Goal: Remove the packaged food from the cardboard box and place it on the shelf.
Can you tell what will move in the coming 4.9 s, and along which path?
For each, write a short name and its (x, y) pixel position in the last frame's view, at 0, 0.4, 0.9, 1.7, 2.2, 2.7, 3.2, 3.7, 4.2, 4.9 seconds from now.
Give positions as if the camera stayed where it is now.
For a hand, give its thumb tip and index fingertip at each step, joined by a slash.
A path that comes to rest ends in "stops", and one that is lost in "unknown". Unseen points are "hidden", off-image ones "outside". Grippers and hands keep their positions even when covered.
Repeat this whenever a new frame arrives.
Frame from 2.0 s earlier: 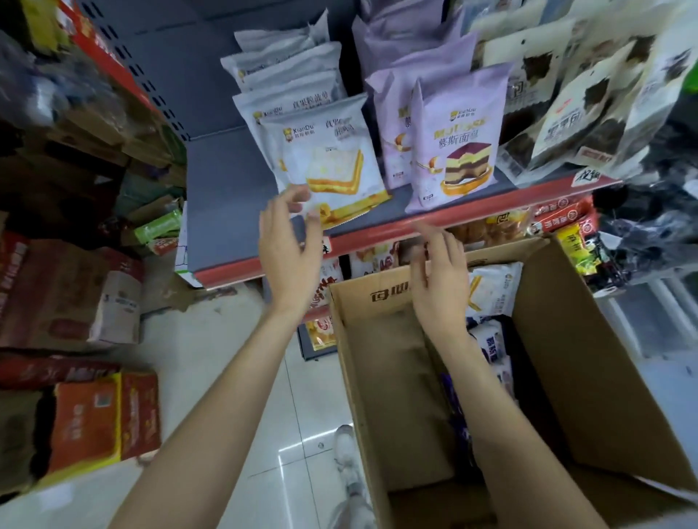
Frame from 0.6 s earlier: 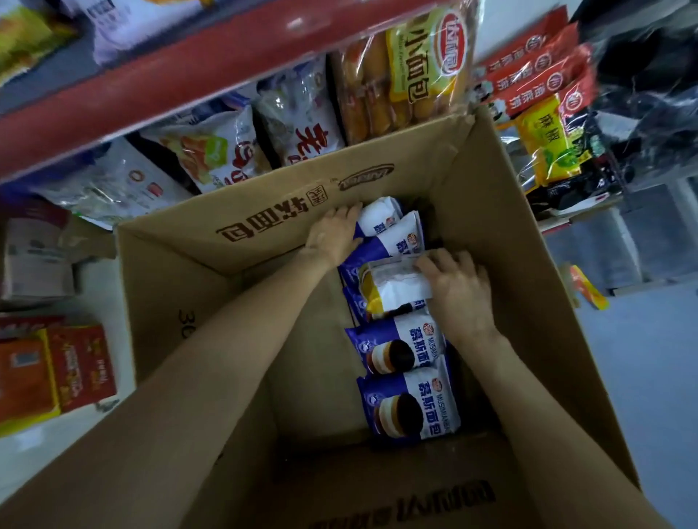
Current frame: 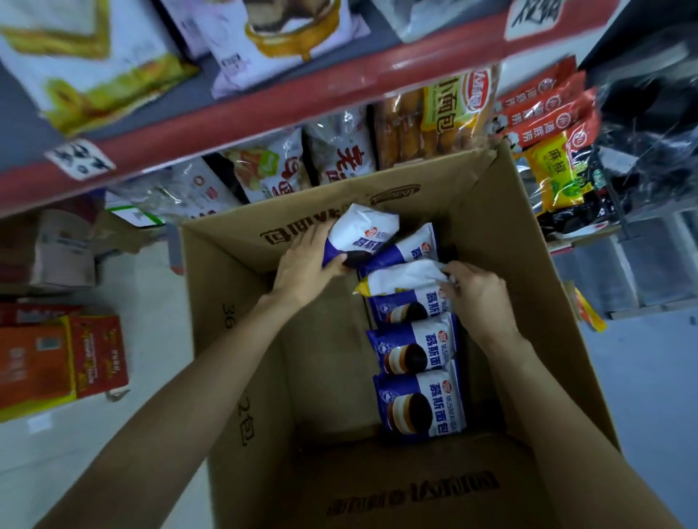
white and yellow toast packet: (401, 279) (357, 286) outside outside outside stops
blue and white mousse bread packet: (358, 235) (185, 243) outside outside outside outside outside stops
blue and white mousse bread packet: (404, 251) (404, 251) (404, 251) (404, 251) (404, 251) (404, 251) (404, 251) (404, 251) (405, 254) (350, 238)
blue and white mousse bread packet: (409, 307) (409, 307) (409, 307) (409, 307) (409, 307) (409, 307) (409, 307) (409, 307) (395, 302) (374, 292)
left hand: (343, 251)/(331, 217) (124, 264)/(112, 227) outside outside outside outside (47, 230)/(84, 224) (359, 277)/(362, 248) (401, 277)/(392, 232) (334, 255)/(316, 220)
right hand: (444, 282)/(441, 268) (392, 239)/(401, 225) outside outside outside outside (172, 239)/(182, 220) (418, 298)/(435, 264) (406, 303)/(430, 272) (391, 302)/(394, 271)

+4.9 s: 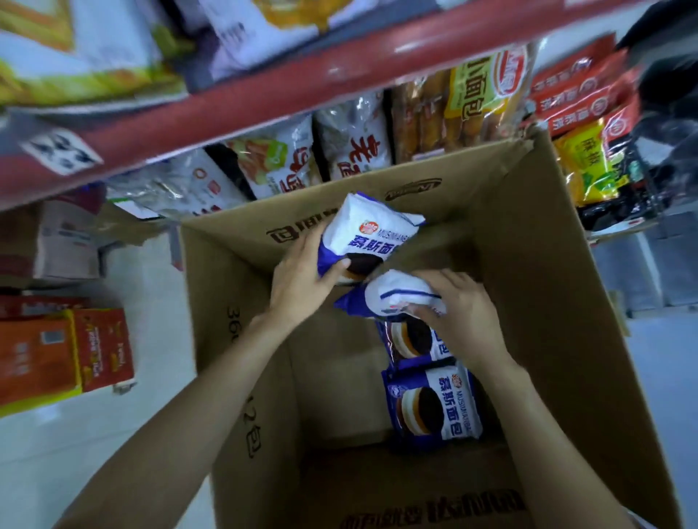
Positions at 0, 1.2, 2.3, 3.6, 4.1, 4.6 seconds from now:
blue and white mousse bread packet: (365, 238) outside outside stops
blue and white mousse bread packet: (390, 297) outside outside hidden hidden outside
blue and white mousse bread packet: (414, 340) (414, 340) (414, 340) (420, 318) (376, 336) (303, 336)
blue and white mousse bread packet: (433, 405) (433, 405) (433, 405) (410, 395) (395, 400) (405, 364)
left hand: (348, 256)/(328, 218) outside outside (418, 341)/(414, 286) (367, 348)/(352, 307) (283, 332)/(263, 292)
right hand: (409, 308)/(413, 275) outside outside (424, 380)/(444, 343) (398, 401)/(401, 346) (411, 368)/(437, 327)

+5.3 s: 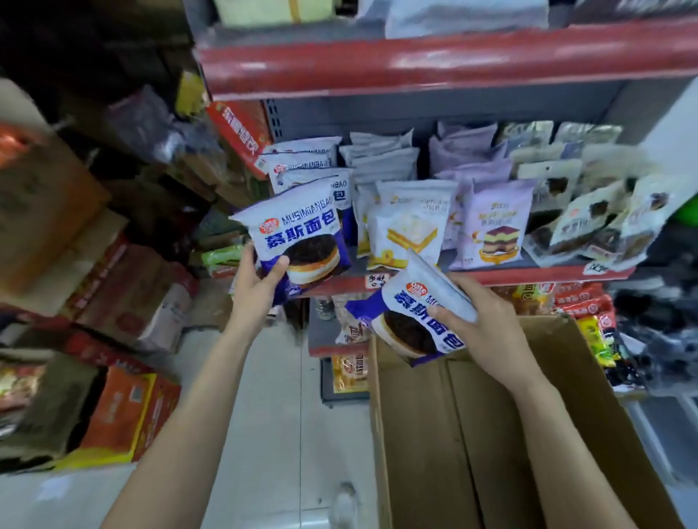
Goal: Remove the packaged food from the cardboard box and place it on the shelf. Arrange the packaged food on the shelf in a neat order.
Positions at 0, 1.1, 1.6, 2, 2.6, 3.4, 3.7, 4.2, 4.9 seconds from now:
blue and white mousse bread packet: (297, 240) (286, 224) (282, 220) (270, 208) stops
blue and white mousse bread packet: (412, 313) (324, 239) (320, 236) (323, 222) stops
left hand: (284, 260)/(270, 240) (290, 244)/(275, 223) (272, 241)/(264, 219) (322, 272)/(331, 274) (648, 312)/(631, 286) outside outside outside outside
right hand: (429, 308)/(438, 279) (327, 221)/(330, 194) (337, 226)/(337, 193) (434, 286)/(431, 280) outside outside outside outside outside

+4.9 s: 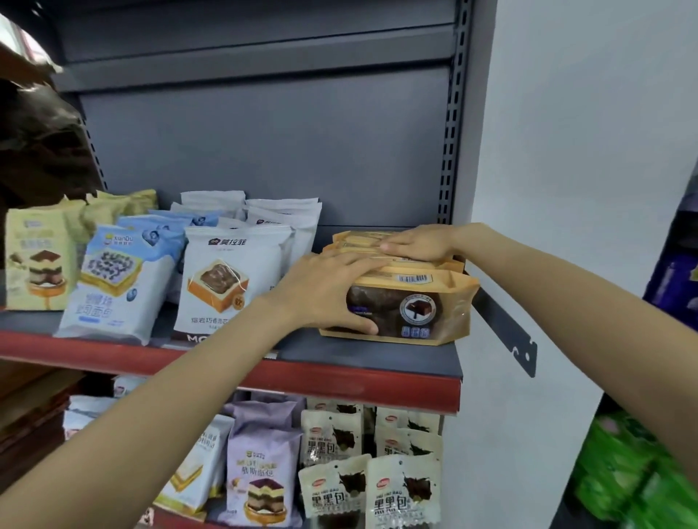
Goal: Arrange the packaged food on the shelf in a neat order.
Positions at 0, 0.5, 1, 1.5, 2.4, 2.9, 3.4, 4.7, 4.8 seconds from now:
orange and brown chocolate bread packs: (401, 297) (401, 297) (399, 298) (402, 294) (372, 300) stops
white Molafei chocolate toast packets: (228, 284) (228, 284) (228, 284) (228, 284) (230, 286) (235, 278) (230, 275) (267, 281) (268, 280)
left hand: (381, 326)/(390, 253) (376, 325)/(384, 251) (372, 323)/(388, 256) (378, 321)/(390, 250) (237, 322)/(208, 231) (238, 309)/(197, 220) (239, 308)/(194, 213) (247, 312)/(260, 216) (248, 311)/(263, 215)
right hand: (377, 246)/(372, 243) (383, 235)/(370, 228) (356, 250)/(344, 245) (388, 236)/(377, 232) (230, 316)/(250, 234) (232, 319)/(257, 226) (227, 314)/(252, 224) (326, 196)/(315, 193) (333, 196)/(322, 194)

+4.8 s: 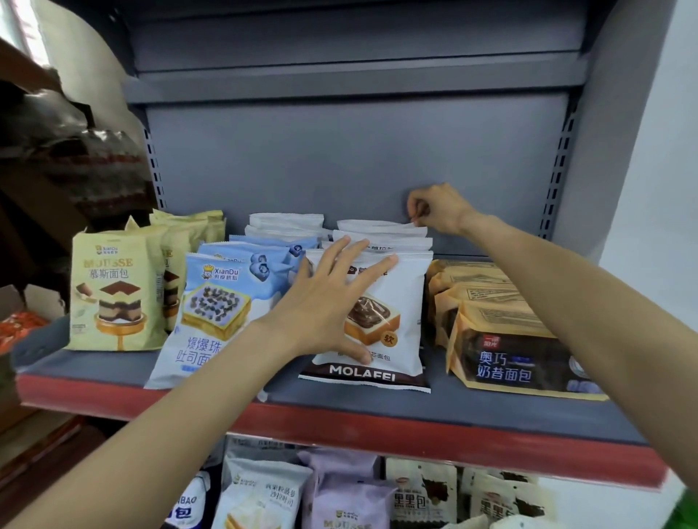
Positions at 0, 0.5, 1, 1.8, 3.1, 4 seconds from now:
white Molafei chocolate toast packets: (371, 316) (376, 316) (378, 315) (383, 309) (371, 318) (371, 318)
light blue blueberry toast packets: (216, 316) (216, 316) (216, 316) (216, 316) (229, 315) (253, 307)
left hand: (373, 358)/(392, 249) (379, 357)/(397, 250) (387, 355)/(389, 244) (391, 362)/(341, 251) (191, 342)/(181, 263) (235, 363)/(206, 249)
right hand: (425, 223)/(415, 220) (426, 210)/(420, 210) (426, 209)/(418, 210) (407, 295)/(412, 230) (225, 365)/(258, 285) (238, 372)/(257, 265)

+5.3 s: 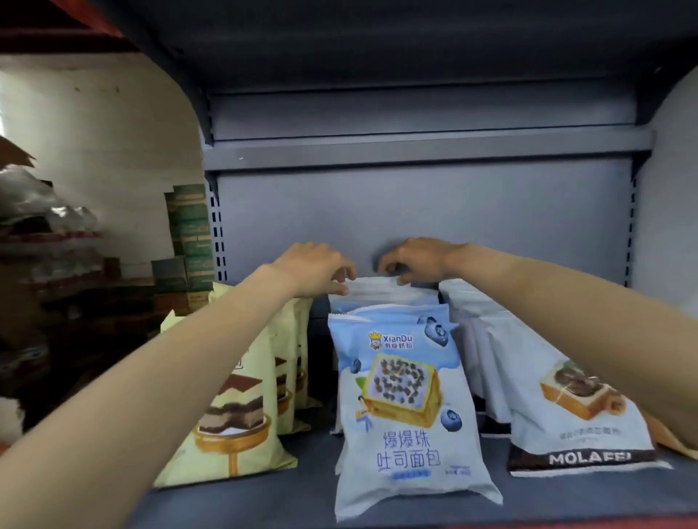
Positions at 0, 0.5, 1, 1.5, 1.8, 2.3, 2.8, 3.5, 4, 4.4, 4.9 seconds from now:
light blue blueberry toast packets: (406, 406) (406, 406) (406, 406) (406, 406) (406, 406) (406, 406) (406, 406) (406, 406) (406, 406) (406, 391) (405, 387)
left hand: (349, 285)/(354, 272) (358, 285)/(358, 280) (370, 281)/(371, 277) (358, 289)/(356, 284) (354, 288)/(349, 282) (351, 297)/(356, 290) (367, 295)/(365, 288) (358, 292)/(363, 291) (401, 380)/(372, 299) (417, 466)/(361, 329) (412, 455)/(355, 321)
right hand: (398, 280)/(384, 271) (399, 276)/(392, 274) (407, 267)/(401, 264) (412, 272)/(408, 270) (399, 275)/(394, 277) (411, 281)/(404, 278) (418, 295)/(412, 296) (420, 286)/(419, 286) (436, 435)/(430, 334) (427, 466)/(420, 333) (424, 470)/(420, 330)

